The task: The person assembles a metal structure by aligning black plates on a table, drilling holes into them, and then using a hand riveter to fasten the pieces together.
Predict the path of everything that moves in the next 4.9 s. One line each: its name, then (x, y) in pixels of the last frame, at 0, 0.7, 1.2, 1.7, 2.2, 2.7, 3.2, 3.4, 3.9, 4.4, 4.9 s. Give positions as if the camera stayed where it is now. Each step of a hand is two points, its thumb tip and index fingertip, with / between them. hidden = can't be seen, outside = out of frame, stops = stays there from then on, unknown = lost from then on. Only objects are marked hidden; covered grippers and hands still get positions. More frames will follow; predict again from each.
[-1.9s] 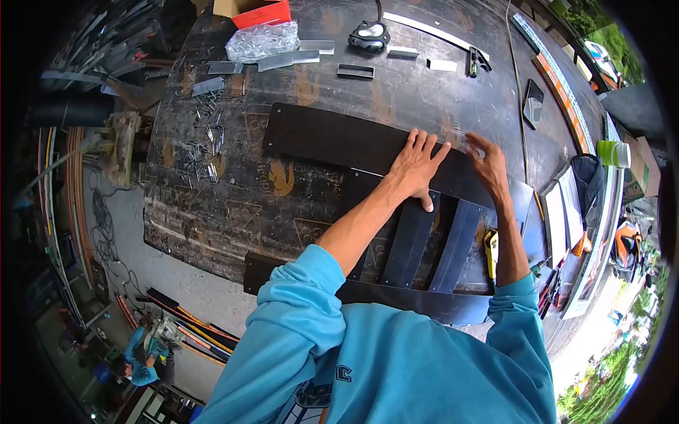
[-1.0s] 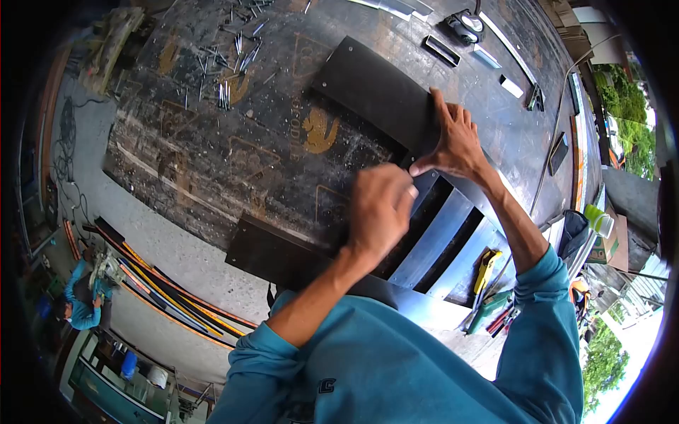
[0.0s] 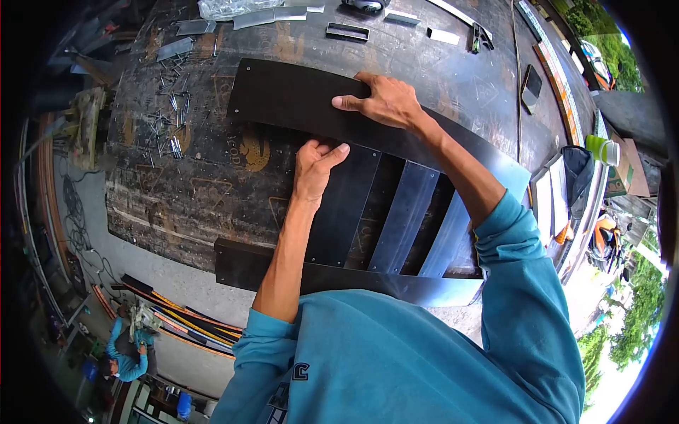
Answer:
short black metal plate: (343, 209) (351, 212) (347, 212) (337, 210) (337, 210) (337, 210) (337, 210) (337, 210) (331, 240) (344, 222) (334, 194)
left hand: (348, 146)/(341, 131) (368, 189)/(327, 145) (374, 187)/(326, 142) (350, 151)/(339, 74) (341, 151)/(353, 75) (344, 153)/(353, 76) (331, 156)/(335, 80) (288, 189)/(269, 113) (322, 202)/(303, 114) (337, 183)/(332, 91) (337, 146)/(343, 71)
right hand: (333, 104)/(360, 80) (343, 103)/(362, 80) (366, 105)/(367, 82) (384, 116)/(374, 76) (370, 173)/(381, 152) (398, 184)/(415, 157) (378, 174)/(403, 128) (357, 243)/(362, 212) (366, 229)/(373, 194) (341, 246)/(370, 201) (322, 221)/(359, 189)

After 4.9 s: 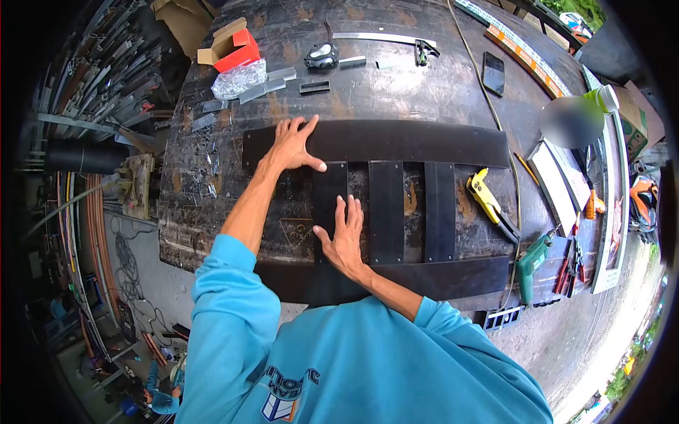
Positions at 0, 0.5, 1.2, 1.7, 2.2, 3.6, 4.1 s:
left hand: (322, 171)/(314, 116) (321, 174)/(314, 120) (316, 165)/(317, 114) (318, 161)/(316, 110) (321, 160)/(316, 109) (303, 162)/(321, 112) (307, 158)/(321, 110)
right hand: (317, 229)/(340, 197) (487, 218)/(498, 195) (320, 247)/(339, 223) (312, 264)/(320, 257) (308, 280)/(311, 267) (311, 251)/(327, 231) (319, 217)/(342, 188)

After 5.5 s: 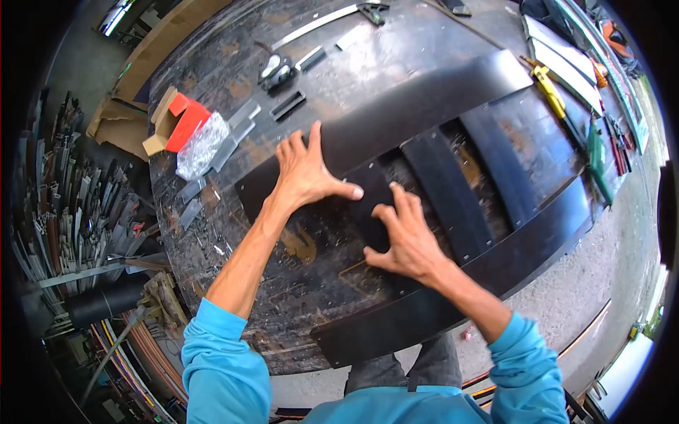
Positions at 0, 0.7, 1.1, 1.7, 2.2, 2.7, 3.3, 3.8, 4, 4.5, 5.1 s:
left hand: (357, 194)/(311, 121) (355, 201)/(317, 125) (355, 195)/(316, 122) (355, 193)/(315, 121) (351, 193)/(310, 124) (346, 357)/(322, 346) (423, 318)/(388, 332) (395, 246)/(315, 236) (359, 216)/(285, 164) (355, 201)/(308, 123) (359, 199)/(316, 123)
right hand: (372, 249)/(378, 209) (378, 242)/(373, 191) (393, 171)/(333, 132) (391, 173)/(334, 132) (389, 179)/(332, 146) (392, 178)/(337, 138) (389, 186)/(331, 135) (388, 182)/(336, 143) (388, 183)/(334, 144) (388, 178)/(332, 141) (390, 168)/(336, 132)

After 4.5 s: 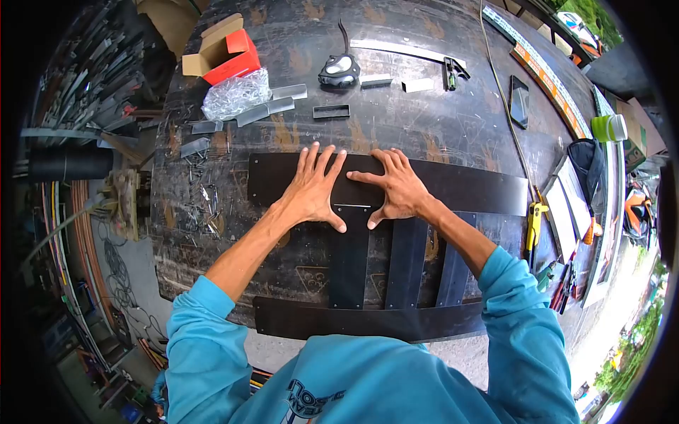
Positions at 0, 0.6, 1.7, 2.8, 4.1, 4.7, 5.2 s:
green electric drill: (544, 278) (544, 278) (544, 278) (535, 288) (384, 244) (391, 247) (394, 250)
right hand: (373, 226)/(350, 175) (379, 222)/(359, 175) (419, 243)/(425, 238) (524, 305)/(542, 277) (385, 270)/(390, 218) (393, 279)/(397, 218) (393, 277)/(401, 221)

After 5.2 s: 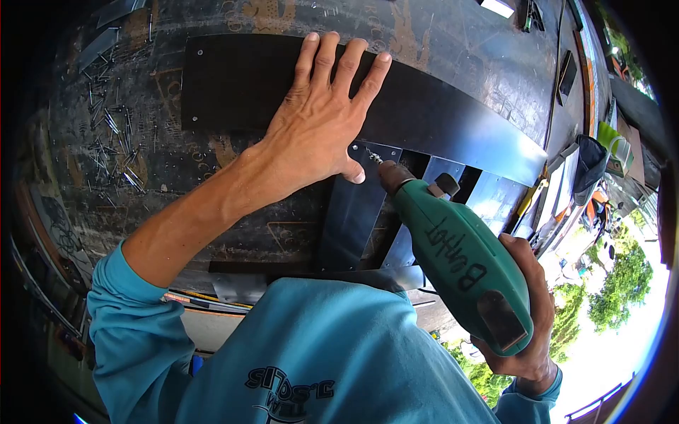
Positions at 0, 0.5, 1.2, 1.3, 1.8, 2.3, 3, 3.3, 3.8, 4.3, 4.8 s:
green electric drill: (459, 258) (450, 263) (444, 267) (447, 260) (438, 246) (522, 283) (519, 252) (518, 243) stops
left hand: (356, 164)/(382, 57) (353, 162)/(391, 57) (357, 169)/(392, 58) (357, 169)/(391, 59) (359, 165)/(387, 56) (344, 161)/(381, 50) (359, 118)/(387, 41) (359, 162)/(390, 35) (361, 79)/(385, 47) (356, 88)/(380, 58) (366, 59)/(390, 44)
right hand: (474, 321)/(500, 240) (454, 331)/(498, 246) (446, 334)/(489, 243) (442, 313)/(493, 231) (445, 323)/(487, 210) (503, 300)/(532, 293) (455, 244)/(478, 229) (326, 210)/(381, 183) (327, 210)/(382, 180) (323, 216)/(376, 181) (326, 216)/(373, 187)

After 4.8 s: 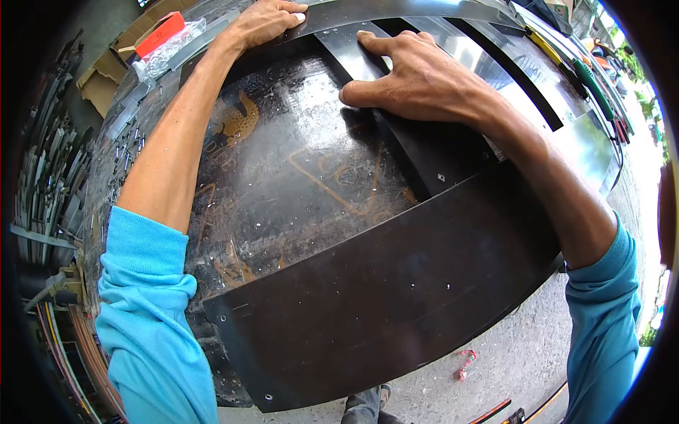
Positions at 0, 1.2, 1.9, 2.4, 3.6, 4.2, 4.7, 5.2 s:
short black metal plate: (398, 101) (379, 44) outside stops
left hand: (292, 16)/(302, 9) (353, 40)/(308, 11) (347, 47)/(306, 7) (166, 142)/(162, 138) unknown
right hand: (355, 91)/(381, 54) (350, 88)/(366, 24) (562, 40)/(562, 31) (551, 64)/(549, 55) unknown

